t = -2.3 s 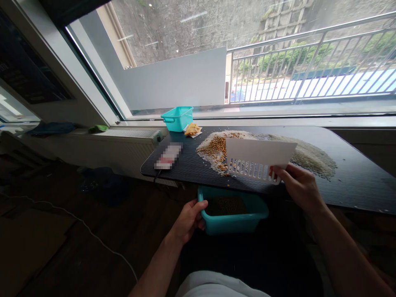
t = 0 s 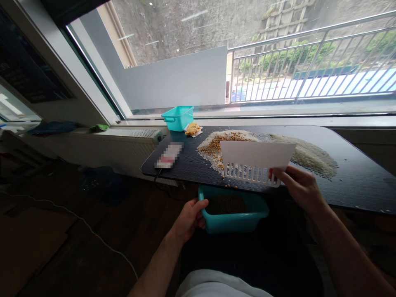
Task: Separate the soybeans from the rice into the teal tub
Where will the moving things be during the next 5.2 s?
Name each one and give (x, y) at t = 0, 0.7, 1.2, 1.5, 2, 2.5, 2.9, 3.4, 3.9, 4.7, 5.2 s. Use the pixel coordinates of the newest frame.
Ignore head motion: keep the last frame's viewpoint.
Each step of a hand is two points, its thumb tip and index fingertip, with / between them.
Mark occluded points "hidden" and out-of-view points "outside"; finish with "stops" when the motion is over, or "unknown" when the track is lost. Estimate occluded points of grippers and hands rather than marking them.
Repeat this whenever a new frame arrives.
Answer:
white slotted plastic scraper: (255, 163) (256, 161) (249, 165) (248, 165) (259, 163) (267, 151) (254, 151) (257, 158) (260, 158) stops
right hand: (272, 169)/(271, 175) (271, 170)/(270, 175) (266, 173)/(265, 178) (265, 174)/(263, 178) (270, 177)/(269, 182) (275, 163)/(275, 169) (265, 162)/(264, 169) (270, 167)/(271, 174) (275, 168)/(274, 175) (276, 166)/(273, 174) (277, 166)/(275, 171)

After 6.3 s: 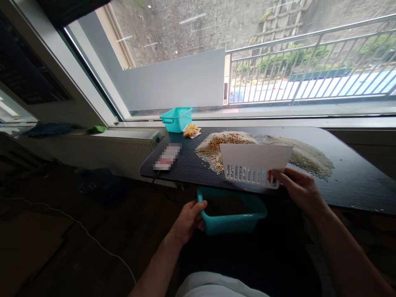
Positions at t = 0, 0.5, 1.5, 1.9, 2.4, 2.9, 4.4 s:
white slotted plastic scraper: (254, 164) (271, 176) (250, 155) (253, 158) (252, 162) (243, 170) (255, 157)
left hand: (207, 200)/(199, 210) (208, 200)/(200, 210) (207, 200)/(200, 210) (208, 199)/(200, 210) (207, 200)/(200, 211) (207, 200)/(201, 210) (211, 188)/(201, 201)
right hand: (271, 170)/(269, 175) (284, 193)/(280, 193) (261, 165)/(261, 172) (266, 167)/(266, 175) (267, 171)/(266, 177) (262, 177)/(259, 181) (268, 167)/(267, 174)

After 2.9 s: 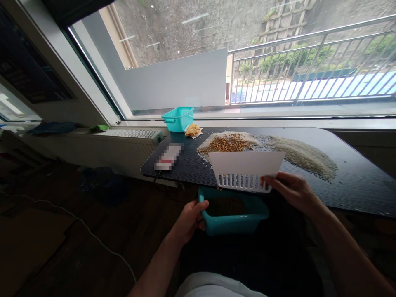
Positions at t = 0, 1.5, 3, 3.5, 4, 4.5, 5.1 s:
white slotted plastic scraper: (246, 171) (258, 158) (265, 156) (268, 149) (258, 155) (255, 157) (252, 160)
left hand: (209, 200)/(202, 210) (212, 188)/(203, 201) (211, 190)/(205, 198) (206, 203)/(203, 206) (207, 200)/(203, 208) stops
right hand: (264, 178)/(262, 182) (271, 168)/(269, 175) (274, 165)/(273, 171) (273, 159)/(271, 165) (270, 162)/(269, 170) (269, 164)/(268, 172) (267, 166)/(265, 172)

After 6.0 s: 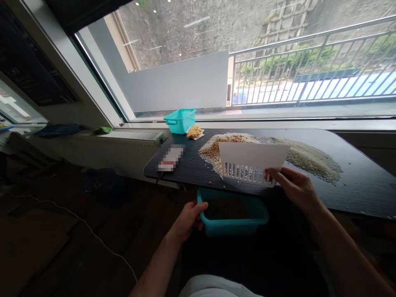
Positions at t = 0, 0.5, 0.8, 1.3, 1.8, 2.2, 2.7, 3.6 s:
white slotted plastic scraper: (252, 163) (252, 162) (247, 170) (219, 172) (264, 156) (252, 159) (256, 160) (240, 168)
teal plastic tub: (232, 213) (231, 212) (221, 211) (212, 207) (229, 213) (229, 215) (231, 214) (227, 213)
left hand: (208, 201)/(203, 211) (207, 201)/(202, 210) (196, 199)/(191, 210) (187, 196)/(181, 208) (202, 200)/(196, 210) (204, 201)/(199, 211) (204, 202)/(199, 211) (202, 201)/(196, 211)
right hand: (268, 170)/(266, 176) (268, 170)/(267, 178) (262, 179)/(263, 185) (232, 180)/(230, 184) (273, 165)/(274, 172) (265, 165)/(268, 173) (268, 167)/(270, 174) (254, 178)/(254, 184)

